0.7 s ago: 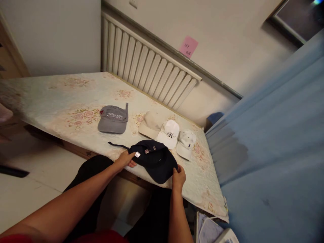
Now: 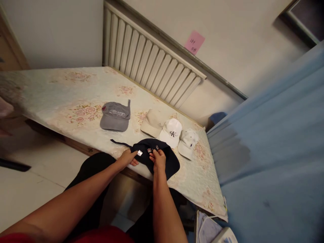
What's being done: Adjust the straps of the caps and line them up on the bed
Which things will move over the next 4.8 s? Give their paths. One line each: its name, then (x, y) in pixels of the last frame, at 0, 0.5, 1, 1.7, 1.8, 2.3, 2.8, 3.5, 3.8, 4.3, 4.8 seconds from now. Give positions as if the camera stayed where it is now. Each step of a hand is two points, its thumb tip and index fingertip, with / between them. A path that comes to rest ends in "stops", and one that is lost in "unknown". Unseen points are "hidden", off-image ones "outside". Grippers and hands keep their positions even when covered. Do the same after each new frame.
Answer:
left hand: (140, 151)/(139, 153) (140, 151)/(139, 153) (140, 151)/(139, 153) (138, 149)/(137, 144) (138, 149)/(137, 142) (148, 153)/(149, 152) (148, 156)/(149, 154) (149, 156)/(149, 154) (148, 155)/(148, 153) (148, 152)/(148, 151) (151, 148)/(152, 153)
right hand: (154, 149)/(155, 149) (149, 147)/(147, 150) (150, 148)/(149, 150) (151, 148)/(149, 152) (151, 149)/(149, 152) (149, 150)/(148, 155) (149, 152)/(148, 157) (153, 155)/(155, 154) (150, 155)/(148, 154) (152, 153)/(151, 154) (154, 151)/(153, 152)

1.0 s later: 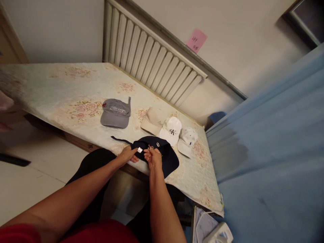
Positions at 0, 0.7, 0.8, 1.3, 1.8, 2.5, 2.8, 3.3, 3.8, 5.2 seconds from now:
left hand: (140, 148)/(139, 150) (139, 146)/(137, 141) (138, 146)/(137, 139) (148, 150)/(149, 149) (148, 153)/(149, 151) (149, 153)/(149, 151) (148, 152)/(148, 150) (148, 149)/(148, 148) (152, 145)/(152, 150) (148, 151)/(148, 151)
right hand: (150, 145)/(149, 147) (151, 145)/(149, 149) (151, 146)/(149, 149) (149, 147)/(148, 151) (149, 149)/(148, 154) (153, 152)/(155, 151) (150, 152)/(148, 151) (152, 150)/(151, 151) (154, 148)/(153, 149) (153, 148)/(154, 149)

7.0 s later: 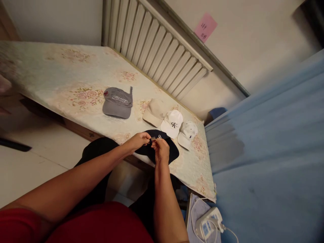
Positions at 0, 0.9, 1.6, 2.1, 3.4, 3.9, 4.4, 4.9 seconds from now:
left hand: (150, 142)/(151, 141) (149, 140)/(148, 138) (143, 140)/(145, 140) (139, 140)/(141, 140) (138, 144)/(135, 140) (139, 149)/(139, 141) (137, 150)/(145, 150) (139, 139)/(141, 141)
right hand: (157, 139)/(156, 140) (155, 139)/(153, 141) (156, 138)/(154, 140) (158, 138)/(156, 141) (161, 138)/(159, 140) stops

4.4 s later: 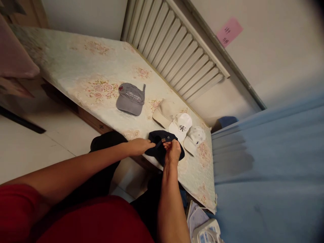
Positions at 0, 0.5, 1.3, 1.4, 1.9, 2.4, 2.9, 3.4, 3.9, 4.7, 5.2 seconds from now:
left hand: (146, 149)/(153, 149) (148, 138)/(151, 140) (150, 134)/(155, 134) (154, 137)/(159, 134) (164, 139)/(164, 139) (164, 138)/(163, 138) (163, 140)/(161, 138) (161, 139)/(161, 135) (159, 141)/(160, 137) (157, 144)/(157, 140) (155, 145)/(155, 141)
right hand: (174, 139)/(172, 141) (173, 139)/(171, 141) (173, 138)/(170, 140) (173, 138)/(170, 140) (173, 137)/(170, 140) (171, 140)/(169, 141) (169, 138)/(167, 140) (168, 138)/(165, 140) (166, 139)/(164, 142) (164, 142)/(166, 141) (161, 143)/(163, 139)

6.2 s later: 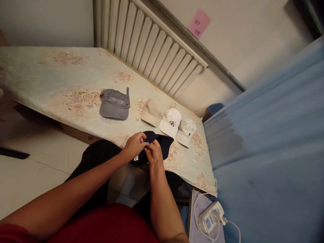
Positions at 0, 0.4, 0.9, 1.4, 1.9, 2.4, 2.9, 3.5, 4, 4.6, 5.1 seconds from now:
dark navy baseball cap: (152, 146) (152, 147) (151, 147) (151, 147) (151, 147) (151, 147) (151, 146) (150, 145) (150, 146) (158, 138) (159, 140)
left hand: (145, 143)/(146, 139) (144, 141)/(145, 142) (144, 145)/(142, 147) (144, 144)/(142, 147) (144, 142)/(141, 145) (143, 142)/(140, 143) (141, 147)/(141, 143) (141, 146)/(143, 143) (140, 149)/(142, 142) (151, 149)/(158, 136) (166, 145)/(163, 132)
right hand: (146, 144)/(149, 137) (147, 144)/(149, 137) (147, 144)/(150, 138) (146, 144)/(149, 138) (145, 144)/(147, 139) (144, 145)/(146, 138) (145, 143)/(146, 137) (145, 140)/(145, 143) (147, 138)/(151, 144) (168, 131)/(171, 130) (174, 136)/(178, 133)

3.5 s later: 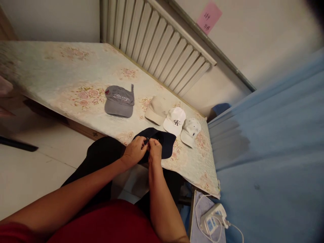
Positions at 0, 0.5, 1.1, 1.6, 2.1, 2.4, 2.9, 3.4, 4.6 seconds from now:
dark navy baseball cap: (154, 144) (155, 145) (164, 138) (165, 139) (159, 151) (159, 150) (161, 150) (158, 149) (162, 145)
left hand: (145, 145)/(147, 141) (144, 148)/(146, 140) (157, 148)/(164, 135) (172, 145)/(169, 131) (177, 145)/(173, 139) (177, 144)/(174, 139) (180, 149)/(174, 148) (174, 147)/(167, 159) (168, 133)/(166, 138)
right hand: (149, 139)/(149, 141) (152, 137)/(155, 143) (174, 131)/(177, 130) (181, 136)/(185, 133) (176, 143)/(173, 145) (178, 146)/(174, 143) (176, 146)/(171, 143) (172, 146)/(166, 144) (170, 154)/(167, 154)

